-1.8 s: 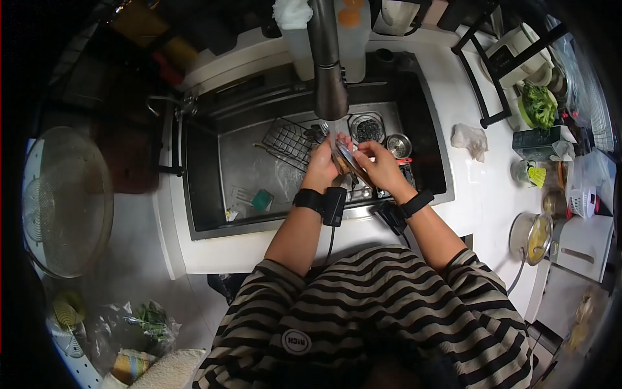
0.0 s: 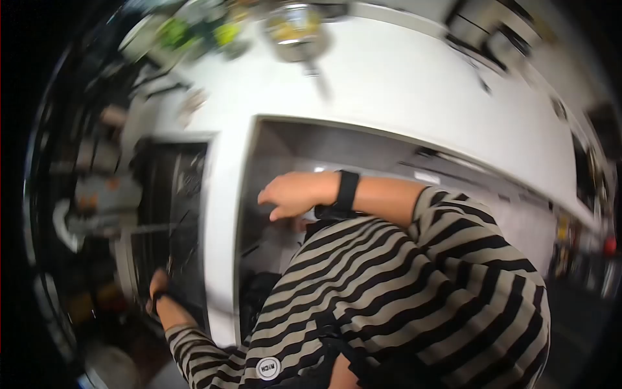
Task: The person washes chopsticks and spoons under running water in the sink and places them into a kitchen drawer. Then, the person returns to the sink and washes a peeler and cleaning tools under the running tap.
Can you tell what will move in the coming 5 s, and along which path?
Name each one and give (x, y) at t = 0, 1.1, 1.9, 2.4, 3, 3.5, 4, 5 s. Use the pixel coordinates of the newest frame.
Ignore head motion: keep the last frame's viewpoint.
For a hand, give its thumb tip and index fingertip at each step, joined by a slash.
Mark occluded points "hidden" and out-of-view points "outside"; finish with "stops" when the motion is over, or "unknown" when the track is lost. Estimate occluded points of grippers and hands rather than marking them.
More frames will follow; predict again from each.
bunch of spoons and chopsticks: hidden (444, 179) (505, 196) (502, 211) (506, 205) hidden hidden hidden
cutlery drawer: hidden (489, 177) (503, 197) (504, 196) (494, 199) (480, 197) hidden hidden
left hand: (168, 264)/(166, 268) (427, 191)/(422, 178) (494, 201)/(492, 193) (492, 219)/(491, 209) (492, 220)/(487, 210) (432, 206)/(423, 191) (186, 273)/(190, 267) (153, 269)/(158, 267)
right hand: (275, 219)/(265, 206) (491, 188)/(495, 176) (496, 233)/(494, 229) (499, 235)/(497, 228) (505, 226)/(507, 220) (488, 218)/(487, 216) (271, 187)/(268, 191) (210, 210)/(211, 210)

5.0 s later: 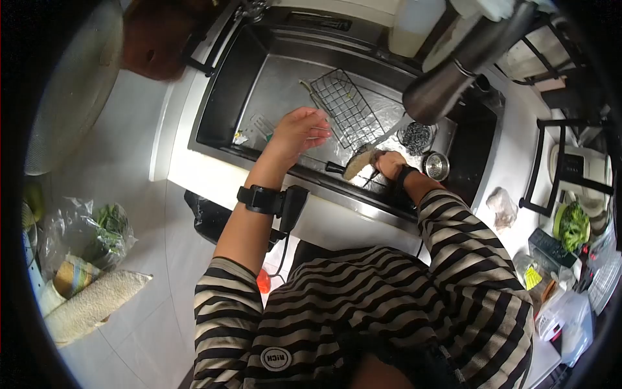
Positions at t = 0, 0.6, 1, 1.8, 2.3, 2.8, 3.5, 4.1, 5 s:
black wire basket: (347, 108) (347, 108) (347, 108) (347, 108) (347, 108) (347, 108) (376, 128) (385, 126) (362, 131)
slim black-handled knife: (372, 175) hidden hidden (283, 126) (367, 117) (336, 122) (298, 130) (286, 130) (333, 130)
short black cylindrical tool: (335, 168) hidden hidden (334, 165) (371, 124) (367, 138) (315, 133) (302, 134) (335, 164)
left hand: (321, 112)/(324, 118) (389, 105)/(398, 111) (395, 99)/(404, 110) (284, 108)/(290, 110) (384, 129)/(384, 118) (365, 122)/(368, 131) (308, 124)/(308, 123) (295, 123)/(296, 120) (354, 144)/(345, 144)
right hand: (381, 165)/(381, 163) (387, 129)/(381, 139) (400, 118)/(389, 134) (345, 176)/(342, 172) (382, 139)/(375, 144) (379, 140)/(378, 134) (397, 158)/(407, 152) (431, 136)/(425, 155) (368, 205)/(375, 198)

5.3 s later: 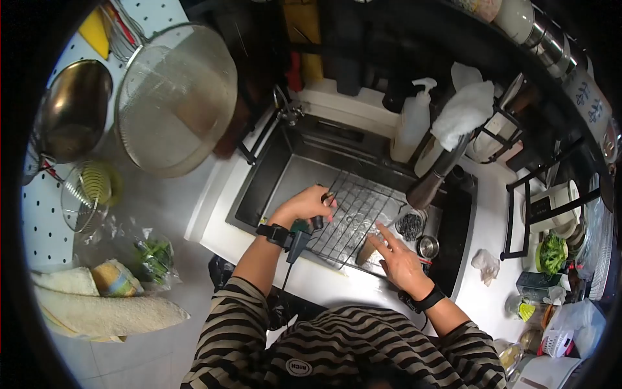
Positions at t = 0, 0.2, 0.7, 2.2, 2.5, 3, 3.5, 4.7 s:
black wire basket: (355, 220) (341, 224) (304, 177) (333, 72) (361, 91) stops
slim black-handled knife: (326, 198) (316, 203) (240, 174) (269, 202) (270, 190) (360, 198) (360, 82) (369, 220)
short black cylindrical tool: (317, 222) (302, 214) (261, 191) (296, 225) (295, 218) (375, 206) (380, 100) hidden
left hand: (332, 214)/(332, 206) (316, 221)/(320, 214) (250, 172)/(247, 160) (290, 203)/(289, 193) (290, 189)/(293, 189) (370, 192)/(372, 195) (370, 89)/(371, 87) (370, 214)/(374, 216)
right hand: (384, 260)/(375, 241) (368, 243)/(359, 230) (332, 189)/(332, 186) (346, 87)/(346, 84) (319, 93)/(327, 71) (422, 248)/(417, 243) (422, 263)/(424, 258) (419, 268)/(417, 258)

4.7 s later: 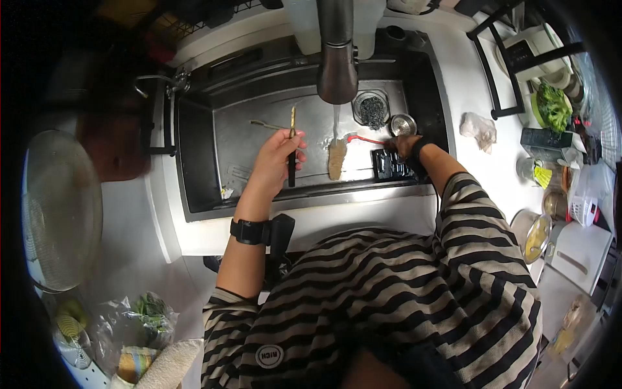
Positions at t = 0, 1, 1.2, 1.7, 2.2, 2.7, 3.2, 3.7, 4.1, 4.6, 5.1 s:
slim black-handled knife: (293, 148) (308, 150) (329, 143) (387, 137) (365, 144) (353, 171) stops
steel wool scrubber: (371, 110) (325, 127) (324, 120) (324, 120) (324, 120) (326, 127) (359, 119) (349, 161) (325, 161) (297, 161) (297, 161)
pale green peeler: (268, 125) (268, 125) (268, 125) (273, 126) (331, 146) (309, 148) (326, 144) (322, 148) (308, 149) (332, 153) (331, 145)
red cleaning brush: (369, 140) (369, 140) (369, 140) (369, 140) (369, 140) (369, 140) (369, 140) (360, 137) (356, 136) (366, 138) (392, 166)
left hand: (296, 136)/(303, 135) (304, 139)/(304, 138) (323, 125)/(324, 128) (289, 135)/(280, 130) (335, 133)/(340, 124) (315, 140)/(320, 141) (328, 137)/(334, 130) (321, 138)/(323, 128) (311, 141)/(318, 134) (338, 138)/(344, 134) (338, 141)/(341, 146)
right hand: (401, 157)/(395, 146) (333, 131)/(335, 125) (323, 139)/(321, 146) (390, 145)/(382, 151) (371, 153)/(372, 150) (342, 122)/(344, 105) (366, 113)/(368, 105) (353, 133)/(350, 135) (364, 139)/(366, 136) (380, 145)/(361, 123) (373, 155)/(349, 134)

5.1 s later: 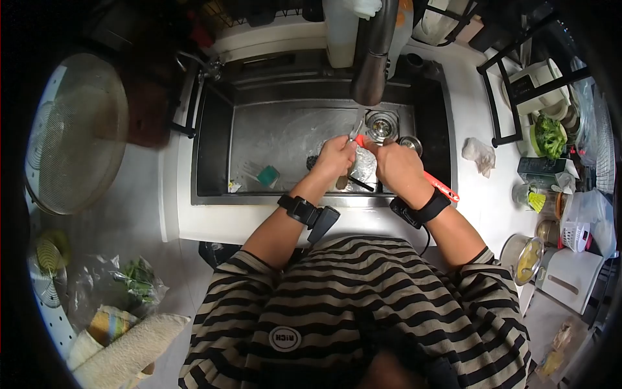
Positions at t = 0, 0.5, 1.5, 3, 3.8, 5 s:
pale green peeler: (350, 146) (343, 152) (357, 147) (355, 138) (349, 138) (350, 132)
red cleaning brush: (403, 165) (374, 132) (383, 129) (375, 126) (367, 135) (396, 110)
left hand: (356, 144)/(358, 149) (352, 137)/(360, 139) (363, 136)/(363, 144) (357, 148)/(359, 141) (353, 143)/(350, 132) (355, 135)/(359, 141)
right hand: (386, 159)/(367, 138) (382, 145)/(368, 128) (388, 144)/(376, 131) (375, 139)/(367, 123) (372, 144)/(363, 127) (391, 118)/(386, 103)

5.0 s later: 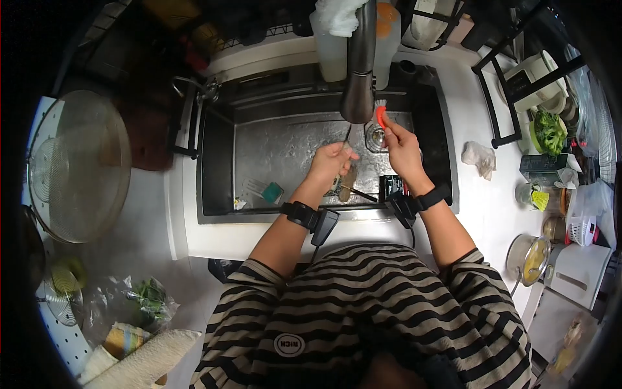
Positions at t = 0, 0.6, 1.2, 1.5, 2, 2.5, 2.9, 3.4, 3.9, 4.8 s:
pale green peeler: (343, 151) (352, 165) (346, 164) (343, 162) (344, 163) (351, 152) (355, 148) (355, 148) (364, 139) (357, 142)
red cleaning brush: (387, 125) (377, 144) (367, 143) (366, 142) (368, 142) (366, 150) (374, 138) stops
left hand: (351, 150)/(356, 156) (357, 149)/(361, 156) (353, 146)/(355, 153) (351, 145)/(349, 155) (352, 148)/(355, 154) (362, 152)/(361, 151) (361, 154)/(359, 159) (357, 153)/(355, 142) (357, 155)/(359, 139) (350, 153)/(349, 145)
right hand: (385, 131)/(380, 116) (381, 153)/(374, 138) (373, 155)/(363, 141) (374, 153)/(361, 137) (379, 153)/(368, 142) (380, 158)/(367, 141) (381, 151)/(371, 136) (385, 147)/(374, 132) (388, 151)/(377, 138) (383, 152)/(374, 132)

